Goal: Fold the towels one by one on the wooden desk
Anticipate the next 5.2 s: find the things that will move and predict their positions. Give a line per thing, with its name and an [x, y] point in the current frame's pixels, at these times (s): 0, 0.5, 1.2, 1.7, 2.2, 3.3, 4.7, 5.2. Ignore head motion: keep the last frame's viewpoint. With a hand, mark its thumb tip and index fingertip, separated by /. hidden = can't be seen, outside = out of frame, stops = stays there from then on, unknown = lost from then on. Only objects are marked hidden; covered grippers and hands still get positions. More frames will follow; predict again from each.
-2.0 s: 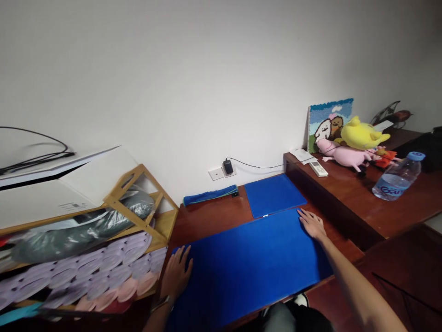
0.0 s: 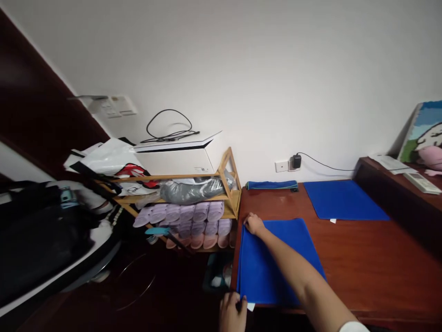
plain blue towel: [276, 261] [274, 261] [299, 246] [385, 301] [354, 297] [295, 246] [305, 256] [302, 256]
left hand: [245, 292]/[243, 302] [244, 288]/[241, 293] [257, 252]/[246, 243] unknown
right hand: [246, 223]/[243, 224] [247, 223]/[244, 222] [381, 226]/[364, 220] outside/[426, 247] outside [306, 241]/[305, 226] [320, 228]/[320, 216] [320, 227]/[321, 216]

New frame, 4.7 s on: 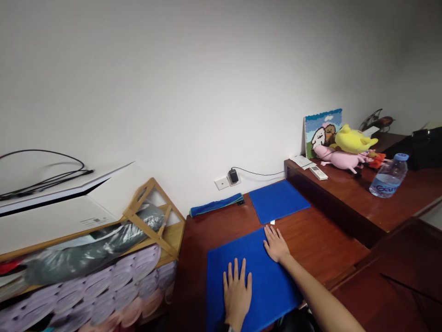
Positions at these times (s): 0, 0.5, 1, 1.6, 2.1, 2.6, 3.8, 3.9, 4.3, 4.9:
left hand: [246, 276]/[244, 260] [259, 243]/[258, 232] [226, 255]/[219, 244] [240, 250]/[238, 236] [245, 248]/[239, 237] [227, 254]/[219, 244] [223, 256]/[217, 246] [224, 255]/[217, 245] [224, 255]/[217, 245] [269, 242]/[265, 232]

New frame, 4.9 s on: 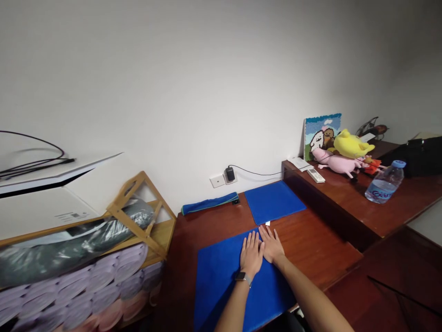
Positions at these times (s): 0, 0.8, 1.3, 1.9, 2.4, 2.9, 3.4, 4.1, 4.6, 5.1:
left hand: [263, 243]/[260, 233] [219, 257]/[211, 246] [224, 254]/[220, 243] [222, 275]/[214, 261] [221, 274]/[213, 260] [271, 269]/[268, 252] [219, 293]/[210, 276] [214, 295]/[211, 280] [258, 288]/[252, 269] [214, 314]/[203, 294]
right hand: [259, 240]/[259, 227] [263, 242]/[264, 229] [262, 250]/[263, 236] [263, 251]/[264, 236] [268, 267]/[268, 250] [269, 267]/[267, 250] [268, 270]/[270, 251] [270, 283]/[272, 261] [271, 283]/[272, 261] [276, 291]/[276, 268]

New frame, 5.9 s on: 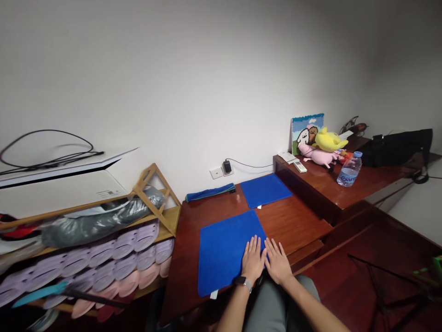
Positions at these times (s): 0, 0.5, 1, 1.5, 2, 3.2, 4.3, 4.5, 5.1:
left hand: [265, 249]/[262, 237] [212, 263]/[204, 252] [216, 262]/[212, 248] [240, 242]/[237, 231] [215, 248]/[206, 240] [210, 235]/[205, 228] [201, 269]/[196, 256] [193, 273]/[190, 259] [204, 303]/[211, 293]
right hand: [264, 256]/[263, 242] [262, 253]/[264, 239] [254, 240]/[257, 228] [255, 239]/[257, 227] [252, 230]/[254, 220] [249, 223]/[251, 214] [256, 241]/[257, 229] [256, 240]/[257, 229] [273, 267]/[266, 266]

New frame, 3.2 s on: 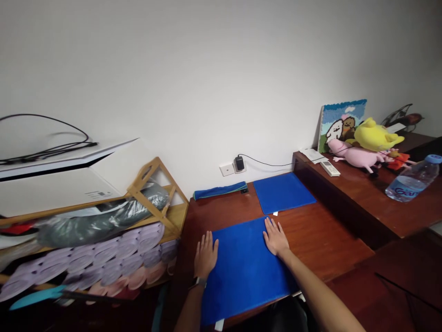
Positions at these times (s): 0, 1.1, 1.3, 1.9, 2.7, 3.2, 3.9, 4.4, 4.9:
plain blue towel: [247, 267] [247, 267] [247, 267] [247, 267] outside [283, 194] [282, 190] [282, 191] [290, 192]
left hand: [219, 241]/[213, 231] [208, 283]/[203, 266] [198, 289]/[195, 270] outside/[217, 317] [206, 329]/[209, 316] [246, 178]/[243, 178] [266, 211]/[269, 211] [213, 230]/[215, 228] [204, 235]/[206, 231]
right hand: [264, 231]/[265, 220] [273, 257]/[273, 241] [273, 256]/[273, 240] [295, 297]/[286, 293] [403, 313]/[379, 296] [326, 164]/[321, 163] [314, 200]/[310, 199] [297, 203]/[292, 200] [243, 192]/[238, 190]

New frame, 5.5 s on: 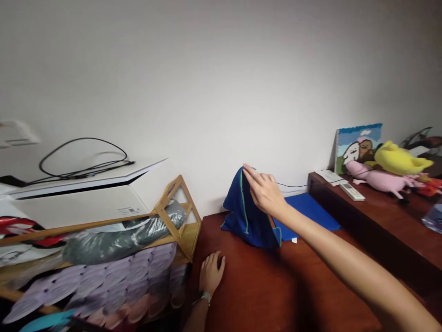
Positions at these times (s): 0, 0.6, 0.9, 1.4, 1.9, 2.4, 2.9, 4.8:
blue towel with green trim: [249, 214] hidden hidden hidden hidden hidden hidden outside
left hand: [224, 258]/[223, 252] [277, 283]/[282, 274] outside outside outside [185, 324]/[191, 306] [169, 222]/[172, 215] unknown
right hand: [252, 187]/[241, 169] [377, 214]/[364, 175] outside unknown

